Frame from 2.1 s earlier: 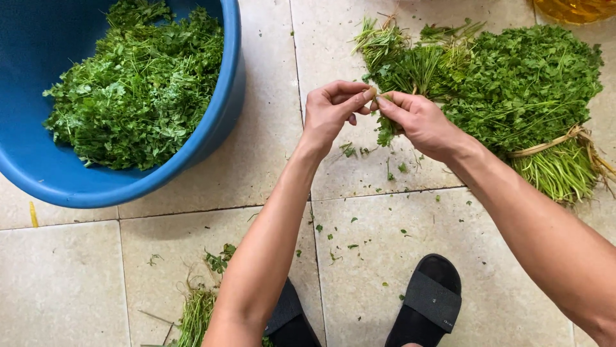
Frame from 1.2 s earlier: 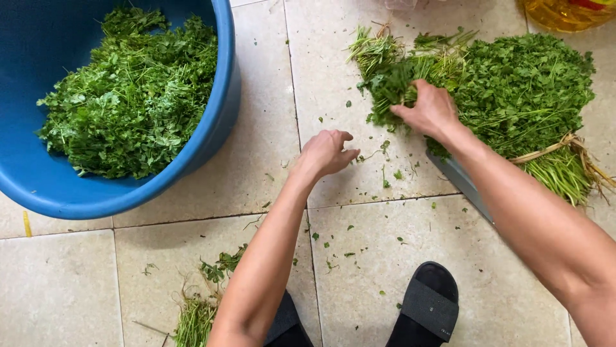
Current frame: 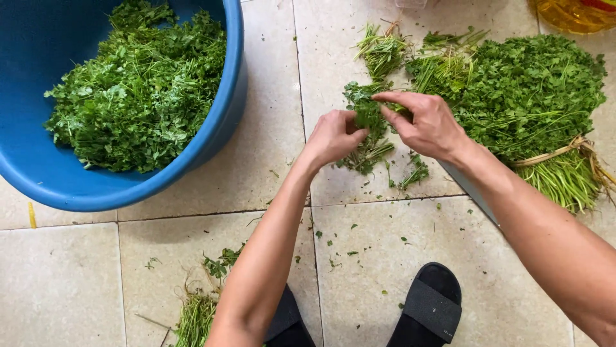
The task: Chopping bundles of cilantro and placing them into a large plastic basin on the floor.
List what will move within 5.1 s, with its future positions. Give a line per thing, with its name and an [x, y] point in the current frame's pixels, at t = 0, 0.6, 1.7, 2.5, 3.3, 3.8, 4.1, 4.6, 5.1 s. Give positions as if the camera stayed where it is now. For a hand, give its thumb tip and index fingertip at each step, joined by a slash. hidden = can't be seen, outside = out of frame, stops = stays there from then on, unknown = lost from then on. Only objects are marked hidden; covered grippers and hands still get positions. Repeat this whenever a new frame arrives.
straw tie: [568, 147] [568, 147] [568, 147] [568, 147] hidden hidden [503, 149] [527, 137] [582, 130]
small handful of cilantro sprigs: [393, 108] [396, 105] [375, 105] [418, 99] [193, 7] hidden hidden hidden hidden
left hand: [365, 132]/[362, 129] [361, 113]/[362, 110] [357, 98]/[359, 98] [360, 108]/[356, 107] [221, 135]/[185, 96] [211, 161]/[198, 111] [323, 215]/[352, 188] [369, 172]/[373, 143] [553, 142]/[556, 119]
right hand: [383, 112]/[375, 96] [389, 102]/[387, 98] [375, 110]/[368, 101] [415, 79]/[416, 99] outside [399, 65]/[389, 60] [537, 128]/[533, 121] [539, 143]/[548, 121] [575, 129]/[568, 141]

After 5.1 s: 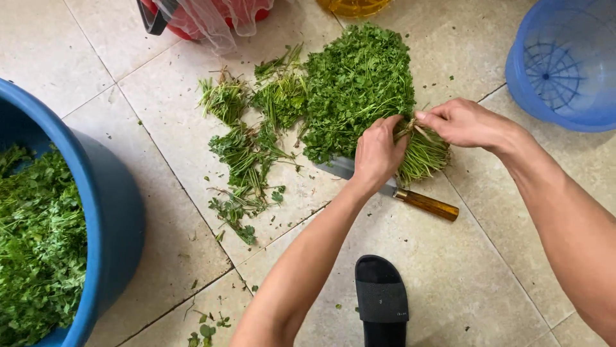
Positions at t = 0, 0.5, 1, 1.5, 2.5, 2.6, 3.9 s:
large bundle of cilantro: [366, 96] [366, 96] [366, 96] [366, 96] [343, 114] [343, 112] [164, 258]
straw tie: [410, 125] [426, 126] [412, 155] [442, 156] [380, 181] stops
left hand: [405, 138]/[401, 118] [403, 140]/[402, 133] [406, 140]/[403, 132] [364, 193]/[371, 187] [322, 193]/[319, 180] [321, 194]/[318, 183] [223, 251]/[209, 190]
right hand: [418, 122]/[425, 130] [471, 110]/[449, 116] [440, 131]/[438, 138] [421, 118]/[413, 127] [367, 161]/[397, 88] [370, 157]/[403, 82] [171, 153]/[215, 181]

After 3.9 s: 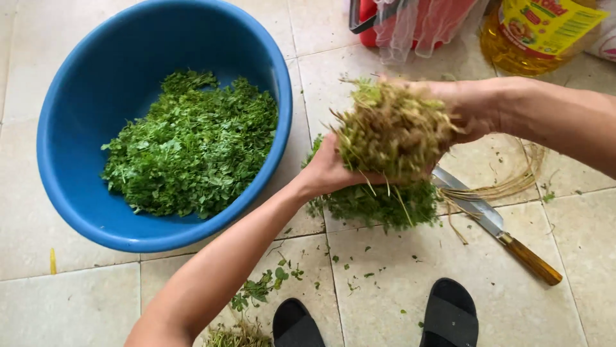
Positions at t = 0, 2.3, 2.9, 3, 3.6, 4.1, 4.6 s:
large bundle of cilantro: [385, 154] [345, 154] [351, 172] [354, 169] [364, 144] [359, 154] [358, 154]
knife with wooden handle: [493, 225] [493, 225] [493, 225] [493, 225] [493, 225] [491, 232] [476, 198]
left hand: [387, 182]/[388, 130] [348, 148]/[309, 122] [362, 211]/[356, 170] [359, 203]/[359, 184] [355, 169]/[355, 162] [354, 171]/[334, 164] [354, 171]/[337, 165]
right hand: [387, 87]/[376, 131] [348, 134]/[357, 124] [343, 147]/[341, 140] [341, 146]/[336, 144] [372, 122]/[361, 117] [501, 253]/[516, 222] [480, 230]/[477, 219]

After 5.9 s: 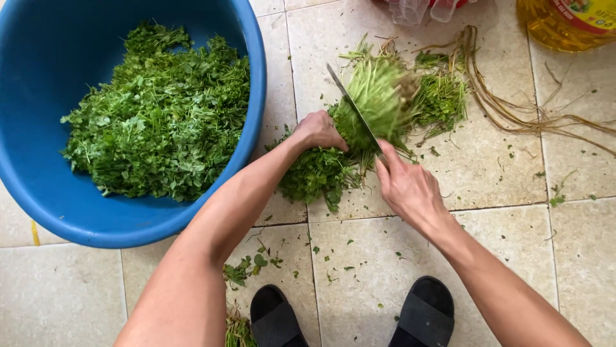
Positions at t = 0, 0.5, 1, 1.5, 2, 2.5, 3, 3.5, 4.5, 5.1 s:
large bundle of cilantro: [345, 140] [338, 142] [327, 153] [336, 130] [386, 57] [358, 117] [331, 129] [354, 82] [324, 132] [125, 130]
knife with wooden handle: [364, 125] [368, 130] [362, 128] [425, 115] [472, 106] [430, 100] [411, 96] [463, 97] [427, 111] [418, 142]
left hand: [345, 149]/[326, 143] [346, 151]/[325, 140] [345, 152]/[326, 143] [348, 133]/[342, 105] [408, 38]/[405, 18] [381, 98]/[358, 100] [352, 121]/[334, 104] [370, 103]/[368, 86] [310, 144]/[313, 85] [142, 131]/[119, 102]
right hand: [382, 167]/[382, 143] [385, 172]/[385, 151] [374, 168]/[376, 150] [423, 161]/[431, 140] [453, 149]/[468, 129] [438, 153]/[447, 130] [419, 137]/[420, 122] [459, 144]/[474, 118] [434, 159]/[446, 127] [330, 154]/[337, 63]

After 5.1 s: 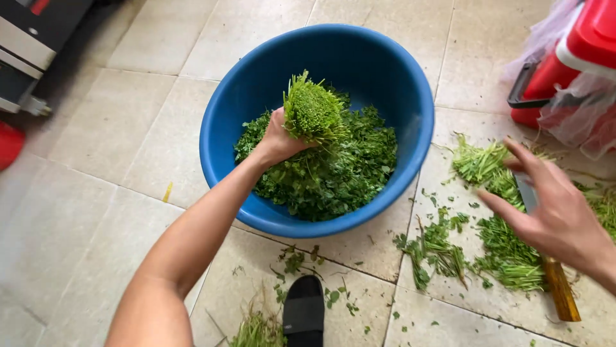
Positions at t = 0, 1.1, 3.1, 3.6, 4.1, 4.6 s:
large bundle of cilantro: [310, 135] [306, 130] [297, 135] [296, 135] [295, 142] [290, 146]
knife with wooden handle: [544, 246] [544, 246] hidden [311, 130] [310, 133] [318, 148]
left hand: [321, 140]/[316, 115] [300, 117]/[296, 78] [299, 151]/[290, 142] [301, 151]/[292, 145] stops
right hand: [480, 205]/[510, 140] [296, 115]/[323, 46] [477, 158]/[482, 167] [306, 153]/[313, 140] [310, 157]/[317, 148] [317, 167]/[324, 160]

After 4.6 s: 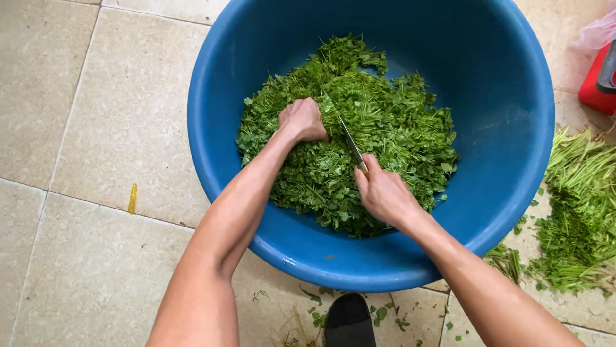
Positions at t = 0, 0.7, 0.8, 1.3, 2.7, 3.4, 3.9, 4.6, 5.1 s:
large bundle of cilantro: [308, 130] [296, 122] [289, 111] [279, 95] [353, 149] [344, 83] [337, 101] stops
knife with wooden handle: [348, 140] [343, 144] [340, 148] [391, 76] [384, 90] [392, 115] [404, 86] [357, 122] [354, 115]
left hand: [324, 140]/[310, 132] [313, 129]/[299, 121] [308, 112]/[288, 106] [282, 113]/[250, 60] [372, 178]/[378, 144] [348, 104]/[338, 95] [337, 125]/[325, 110] [338, 123]/[329, 110] [339, 125]/[326, 114]
right hand: [354, 170]/[359, 159] [351, 174]/[356, 154] [350, 175]/[355, 155] [407, 125]/[410, 93] [343, 109]/[385, 36] [405, 154]/[415, 118] [401, 134]/[413, 121] [370, 168]/[379, 148] [369, 157]/[375, 147]

